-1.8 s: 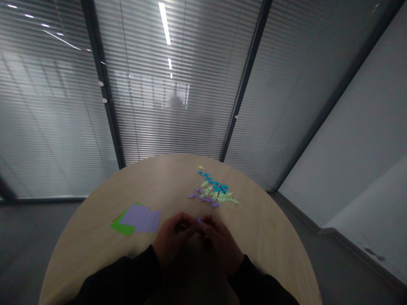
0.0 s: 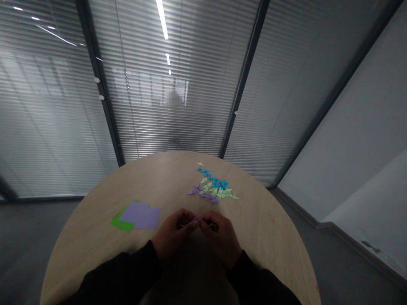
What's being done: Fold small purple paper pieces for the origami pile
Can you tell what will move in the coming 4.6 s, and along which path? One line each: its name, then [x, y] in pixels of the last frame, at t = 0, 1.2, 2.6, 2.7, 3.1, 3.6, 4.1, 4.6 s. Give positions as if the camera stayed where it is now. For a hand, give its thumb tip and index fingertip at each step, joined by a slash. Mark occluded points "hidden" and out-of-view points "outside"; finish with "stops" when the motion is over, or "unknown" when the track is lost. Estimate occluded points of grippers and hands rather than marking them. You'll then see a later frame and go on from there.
small folded purple paper: [198, 219] [198, 218] [192, 225] [192, 225] [194, 223] [196, 220] stops
left hand: [199, 222]/[195, 221] [196, 220]/[194, 220] [196, 231]/[197, 232] [196, 231]/[197, 232] [197, 226]/[197, 228] [197, 224]/[195, 225] [197, 223]/[196, 224] [195, 223]/[194, 221]

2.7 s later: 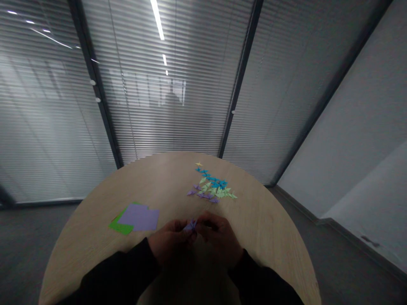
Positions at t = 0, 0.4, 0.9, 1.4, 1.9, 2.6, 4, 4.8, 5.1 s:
small folded purple paper: [191, 226] [194, 223] [195, 221] [195, 221] [194, 218] stops
left hand: [196, 232]/[196, 233] [197, 226]/[197, 229] [196, 224]/[195, 226] [196, 224]/[195, 225] [195, 223]/[193, 221] [196, 222]/[194, 224] [195, 220]/[194, 220] [193, 217]/[194, 216] [197, 229]/[195, 214]

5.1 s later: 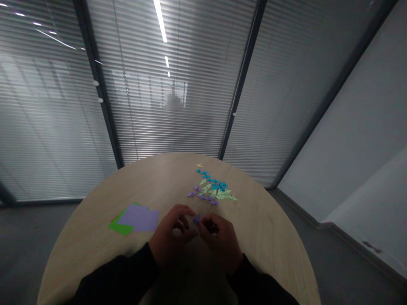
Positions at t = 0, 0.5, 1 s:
left hand: [197, 231]/[195, 216] [193, 229]/[198, 228] [190, 232]/[193, 234]

